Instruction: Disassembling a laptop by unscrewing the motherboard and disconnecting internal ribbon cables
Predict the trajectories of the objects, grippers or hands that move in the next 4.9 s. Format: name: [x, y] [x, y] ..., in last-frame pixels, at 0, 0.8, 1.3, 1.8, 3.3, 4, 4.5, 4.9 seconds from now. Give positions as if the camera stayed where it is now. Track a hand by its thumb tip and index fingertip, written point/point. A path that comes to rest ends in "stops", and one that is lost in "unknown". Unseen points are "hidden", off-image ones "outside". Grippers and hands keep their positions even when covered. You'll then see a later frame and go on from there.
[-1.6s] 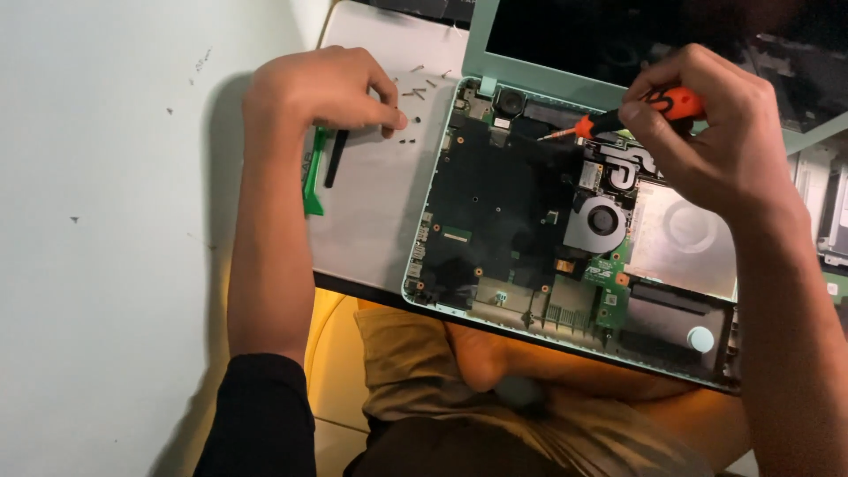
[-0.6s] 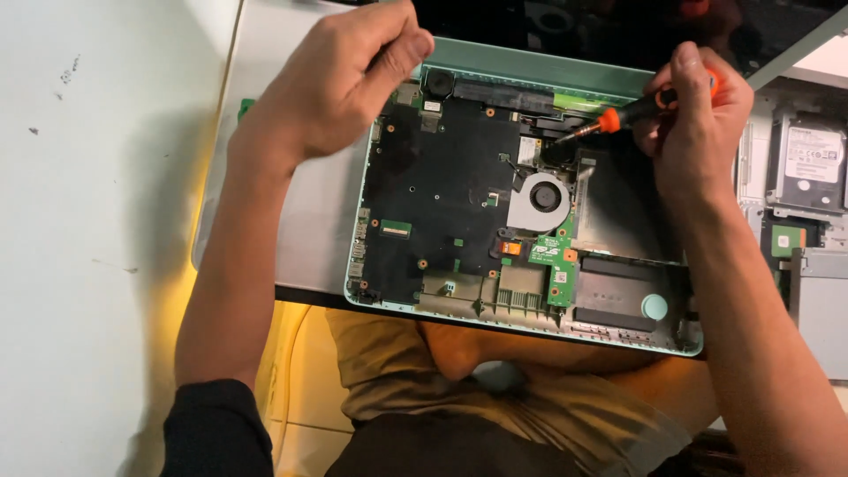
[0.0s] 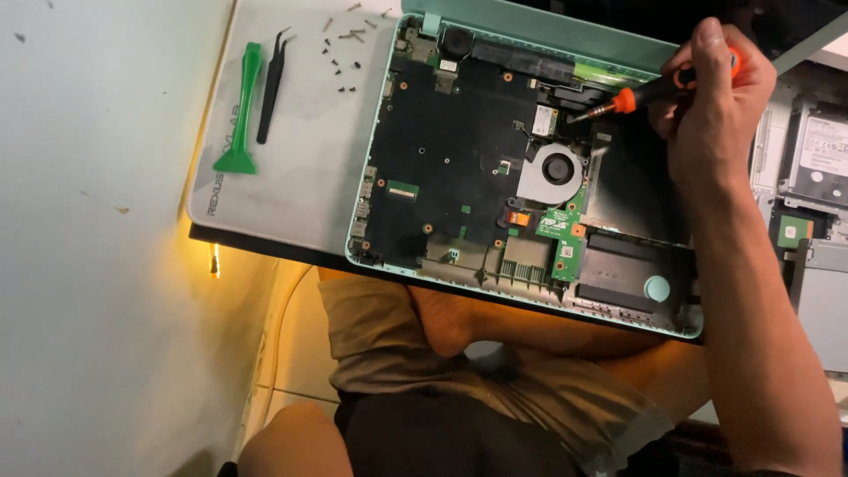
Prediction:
orange and black screwdriver: [653, 91] [649, 93] [672, 82] [539, 161] [543, 155] [606, 126] [601, 129] [581, 152]
left hand: [492, 223]/[463, 264] [518, 57]/[487, 53] [530, 57]/[521, 63] [525, 60]/[514, 66] [527, 66]/[514, 68] [527, 68]/[516, 70] [523, 65]/[511, 68] [521, 65]/[508, 70]
right hand: [709, 23]/[677, 77] [701, 28]/[674, 76] [622, 79]/[633, 81] [540, 155]/[542, 140] [545, 151]/[547, 128] [568, 116]/[571, 116] [567, 134]/[565, 126] [540, 159]/[543, 144]

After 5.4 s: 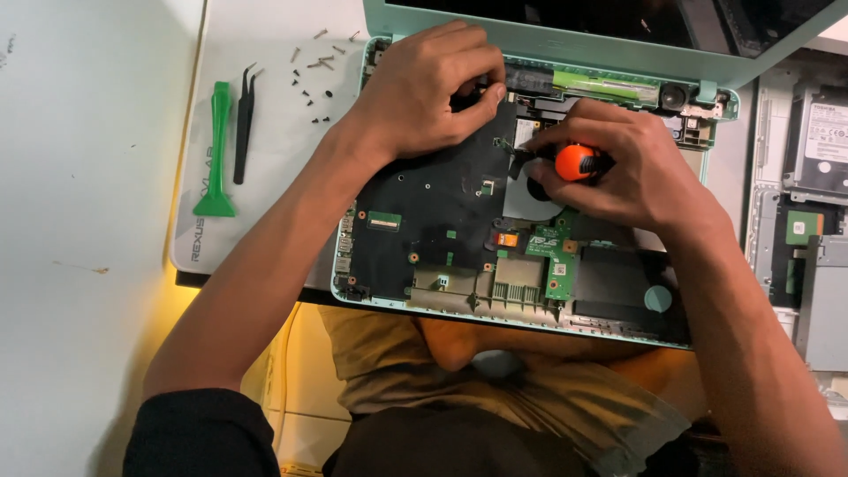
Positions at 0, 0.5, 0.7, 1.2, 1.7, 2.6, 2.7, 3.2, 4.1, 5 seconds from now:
orange and black screwdriver: [572, 162] [563, 186] [555, 184] [617, 153] [629, 159] [622, 163] [618, 166] [618, 169] [597, 197] [599, 189]
left hand: [495, 86]/[485, 90] [497, 84]/[485, 91] [496, 86]/[484, 92] [496, 91]/[486, 94] [496, 167]/[505, 169] [501, 172]/[499, 163] [500, 172]/[502, 162] [500, 171]/[501, 162] [498, 172]/[498, 163] [522, 181]/[522, 162]
right hand: [534, 178]/[531, 151] [527, 227]/[545, 155] [519, 233]/[549, 154] [565, 175]/[572, 147] [587, 184]/[583, 164] [631, 144]/[615, 126] [622, 149]/[610, 131] [618, 156]/[615, 133] [582, 210]/[582, 197] [565, 189]/[605, 169]

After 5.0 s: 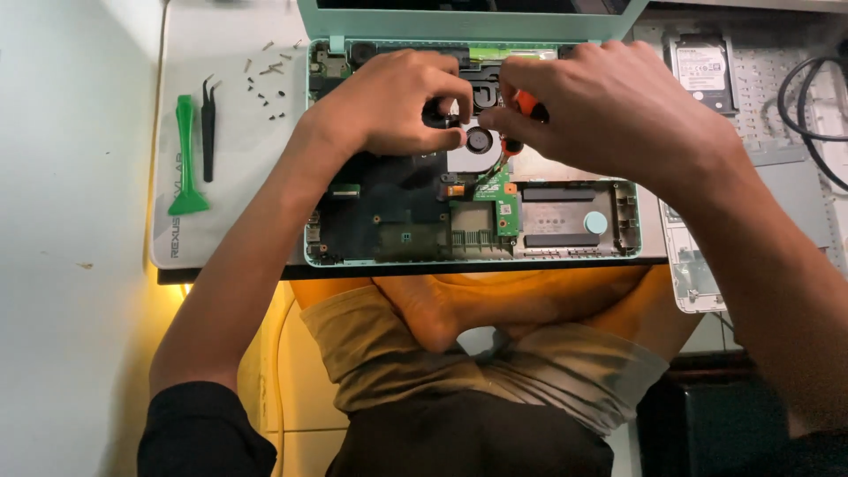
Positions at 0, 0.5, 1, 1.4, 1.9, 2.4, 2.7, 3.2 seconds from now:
orange and black screwdriver: [521, 122] [523, 126] [538, 121] [528, 118] [539, 110] [538, 111] [539, 112] [526, 121]
left hand: [463, 137]/[460, 122] [485, 117]/[493, 122] [478, 125]/[487, 126] [480, 129]/[484, 126] [466, 186]/[466, 172] [464, 204]/[458, 176] [476, 205]/[473, 175] [478, 183]/[484, 193]
right hand: [492, 124]/[524, 106] [502, 155]/[517, 109] [521, 132]/[529, 104] [512, 148]/[532, 98] [499, 131]/[548, 98] [499, 131]/[546, 98] [499, 134]/[548, 102] [515, 106]/[533, 101]

